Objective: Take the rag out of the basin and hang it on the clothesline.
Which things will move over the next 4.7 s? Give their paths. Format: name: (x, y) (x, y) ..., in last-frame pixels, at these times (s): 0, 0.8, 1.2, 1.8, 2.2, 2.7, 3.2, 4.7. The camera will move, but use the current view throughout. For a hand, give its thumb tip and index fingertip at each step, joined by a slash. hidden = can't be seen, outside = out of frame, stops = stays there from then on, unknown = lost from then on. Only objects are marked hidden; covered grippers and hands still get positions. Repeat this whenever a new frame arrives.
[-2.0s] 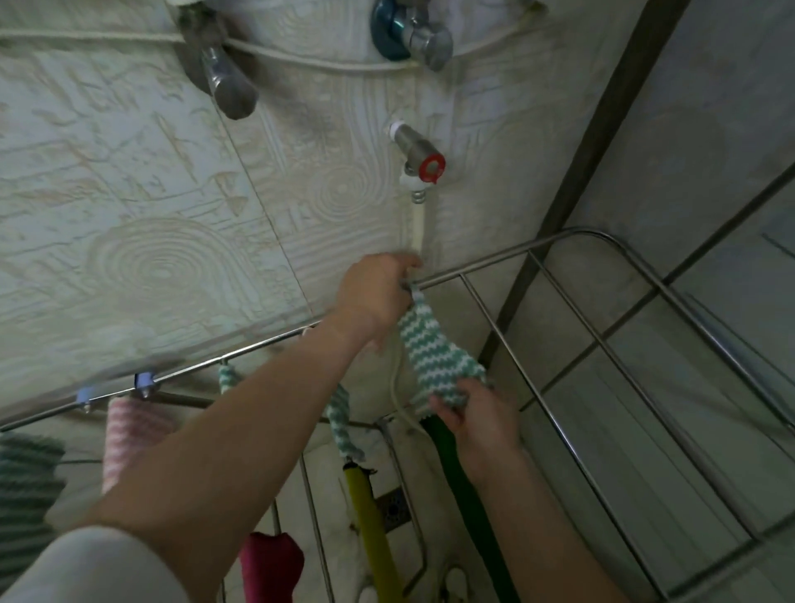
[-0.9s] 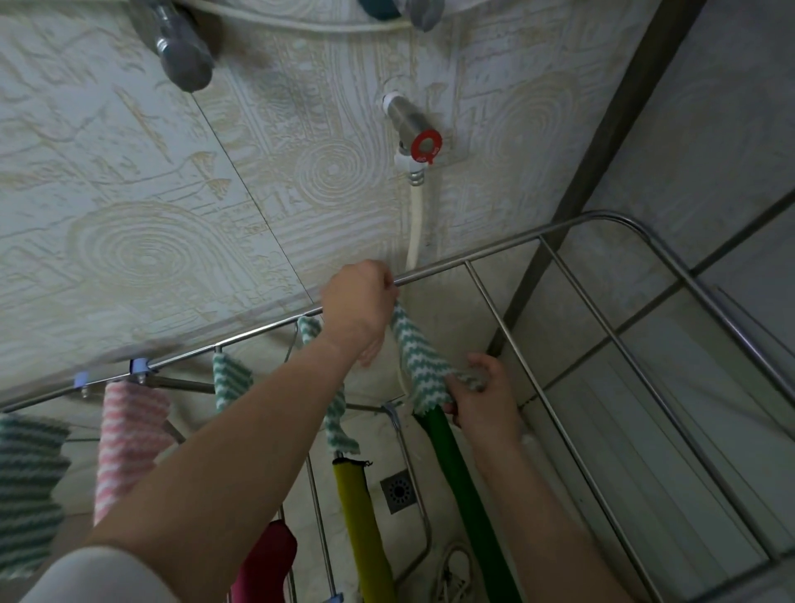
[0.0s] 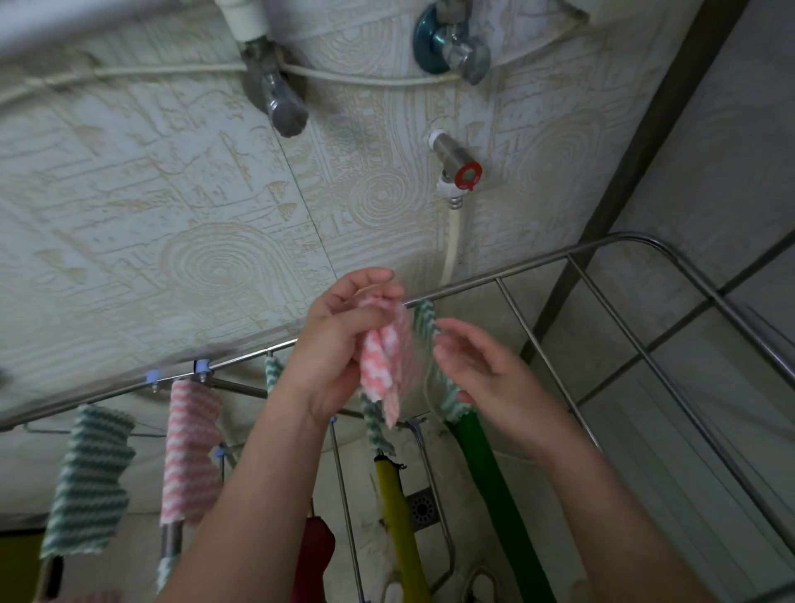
pink and white zigzag rag: (385, 354) (457, 421) (441, 424) (510, 388) (519, 336) (506, 319) (504, 346) (500, 324)
left hand: (397, 325)/(399, 281) (457, 445)/(414, 426) (451, 397)/(449, 403) (471, 348)/(489, 355) (475, 293)/(492, 285) (491, 364)/(518, 352) (500, 401)/(558, 361) (570, 385)/(548, 334)
right hand: (429, 351)/(433, 315) (437, 418)/(438, 422) (472, 414)/(465, 431) (557, 361)/(551, 359) (590, 291)/(592, 297) (568, 322)/(589, 350) (553, 334)/(570, 356) (528, 289)/(531, 303)

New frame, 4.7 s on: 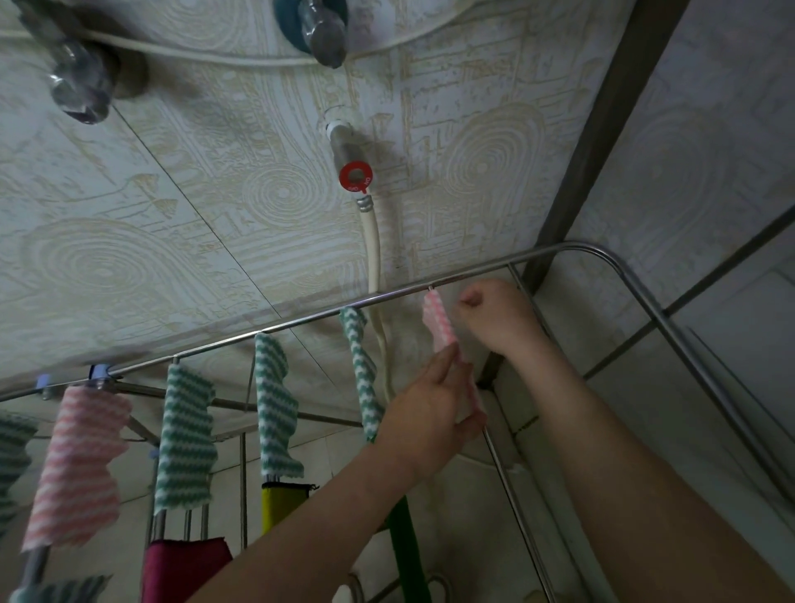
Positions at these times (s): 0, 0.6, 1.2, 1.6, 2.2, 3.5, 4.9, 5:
pink and white zigzag rag: (443, 333) (449, 358) (453, 350) stops
left hand: (487, 411)/(472, 352) (400, 409)/(392, 368) (366, 439)/(372, 409) outside unknown
right hand: (456, 301)/(460, 316) (475, 389)/(470, 382) (490, 453)/(493, 438) outside unknown

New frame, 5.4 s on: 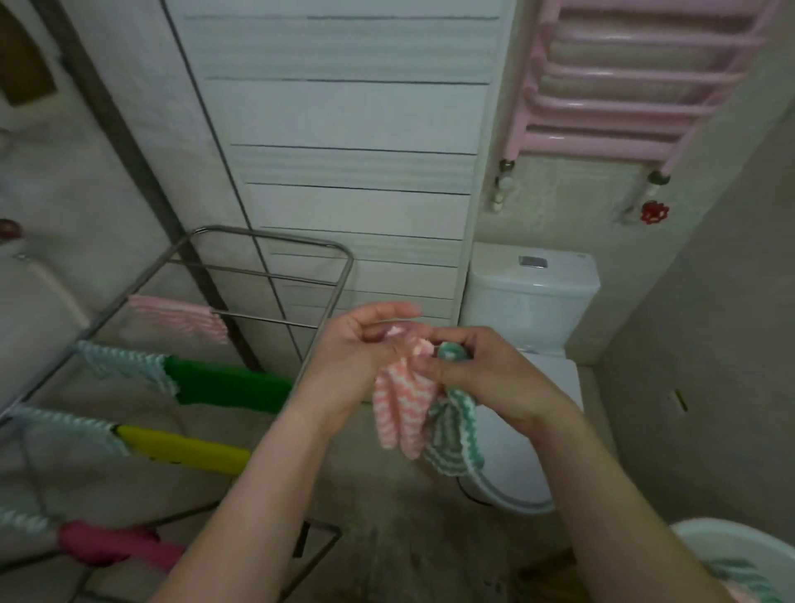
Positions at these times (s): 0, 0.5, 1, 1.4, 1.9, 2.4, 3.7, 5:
pink and white zigzag rag: (402, 395) (320, 365) (223, 346) (246, 271) (290, 285) (313, 285) (305, 300) (305, 300)
green and white zigzag rag: (452, 423) (360, 360) (278, 294) (302, 275) (354, 282) (366, 301) (353, 296) (287, 340)
left hand: (419, 341)/(421, 311) (274, 312)/(273, 309) (183, 256)/(201, 254) (210, 207)/(217, 206) (238, 242)/(240, 234) (267, 242)/(267, 245) (314, 250)/(320, 253) (234, 283)/(233, 283)
right hand: (410, 359)/(399, 343) (314, 334)/(331, 335) (243, 239)/(237, 245) (251, 246)/(262, 247) (305, 234)/(326, 247) (333, 251)/(339, 261) (326, 235)/(324, 247) (303, 292)/(305, 297)

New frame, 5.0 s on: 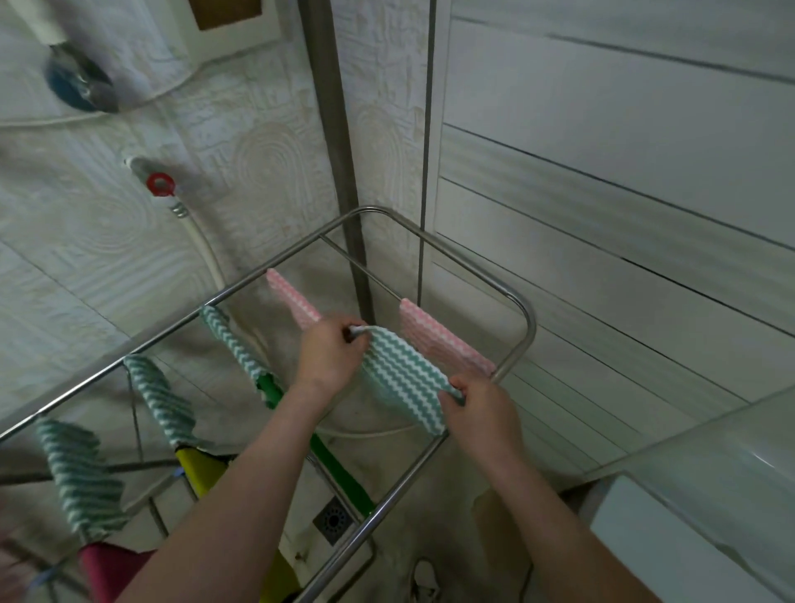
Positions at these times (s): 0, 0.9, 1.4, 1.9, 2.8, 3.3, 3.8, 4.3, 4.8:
green and white zigzag rag: (405, 375) (395, 392) (395, 392) (395, 384) stops
left hand: (364, 330)/(364, 325) (395, 388)/(368, 351) (409, 396)/(370, 350) (418, 447)/(416, 454) outside outside outside unknown
right hand: (443, 385)/(442, 391) (410, 414)/(410, 404) (413, 405)/(414, 408) (475, 476)/(460, 483) outside outside unknown

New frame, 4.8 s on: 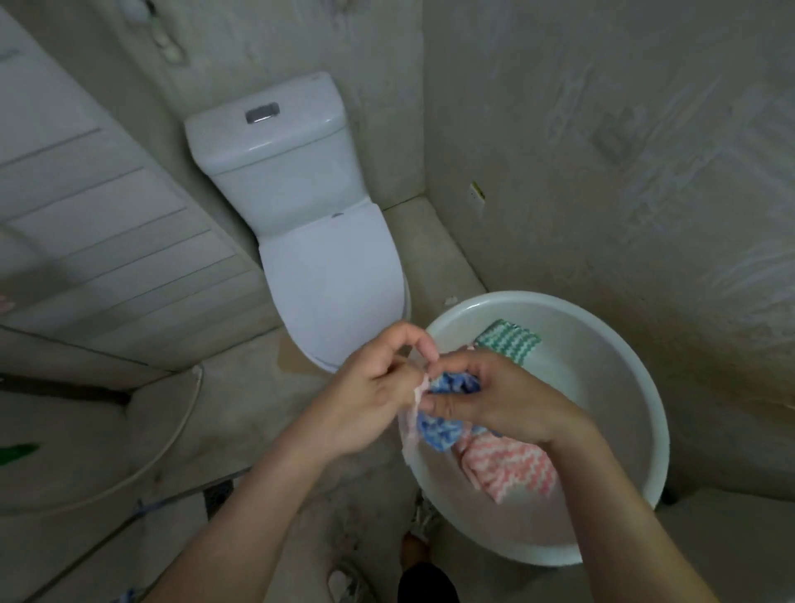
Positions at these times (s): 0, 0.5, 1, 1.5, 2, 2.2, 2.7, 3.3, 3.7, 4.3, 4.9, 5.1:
pink and white zigzag rag: (414, 423) (206, 569) outside outside hidden hidden outside outside outside outside outside outside
blue and white zigzag rag: (446, 410) outside hidden hidden hidden hidden hidden hidden hidden hidden hidden hidden
left hand: (413, 374)/(436, 362) (156, 524)/(153, 559) unknown
right hand: (419, 401)/(409, 387) (177, 556)/(186, 552) outside outside unknown

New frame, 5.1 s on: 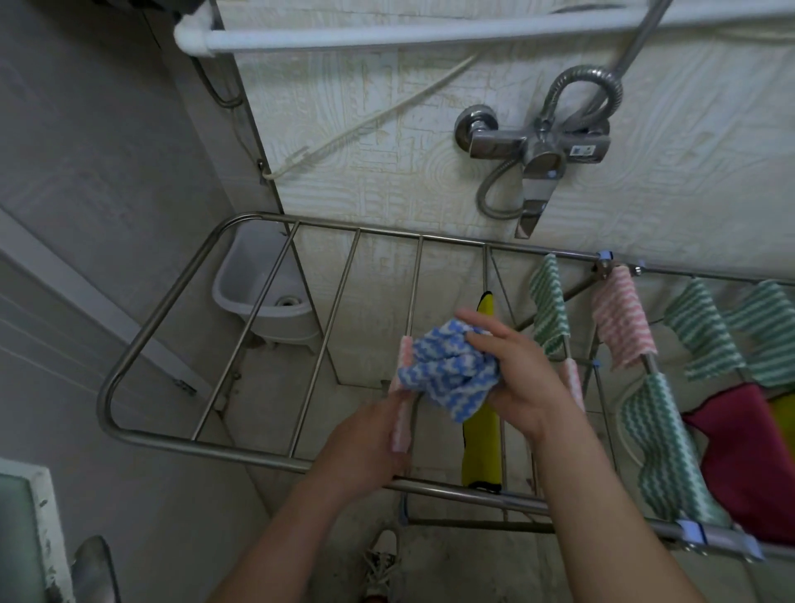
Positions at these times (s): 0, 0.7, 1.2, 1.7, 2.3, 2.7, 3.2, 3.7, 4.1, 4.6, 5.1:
pink and white zigzag rag: (402, 395) (390, 418) stops
blue and white zigzag rag: (450, 367) (483, 369) (511, 322) (488, 309) (476, 300) (475, 303) (483, 294) (485, 283) stops
left hand: (412, 444)/(417, 380) (506, 332)/(487, 345) (485, 284)/(474, 265) (453, 271)/(465, 260) (463, 287)/(456, 249) (469, 287)/(463, 247) (488, 298)/(490, 270) (496, 296)/(502, 274) (500, 307)/(498, 281) (557, 306)/(558, 293) outside
right hand: (466, 336)/(453, 317) (540, 349)/(520, 342) (594, 313)/(600, 302) (543, 274)/(545, 272) (525, 262)/(532, 263) (517, 281)/(523, 275) (501, 290)/(500, 300) (511, 321)/(503, 312) (496, 321)/(485, 329) (579, 338)/(564, 352) outside

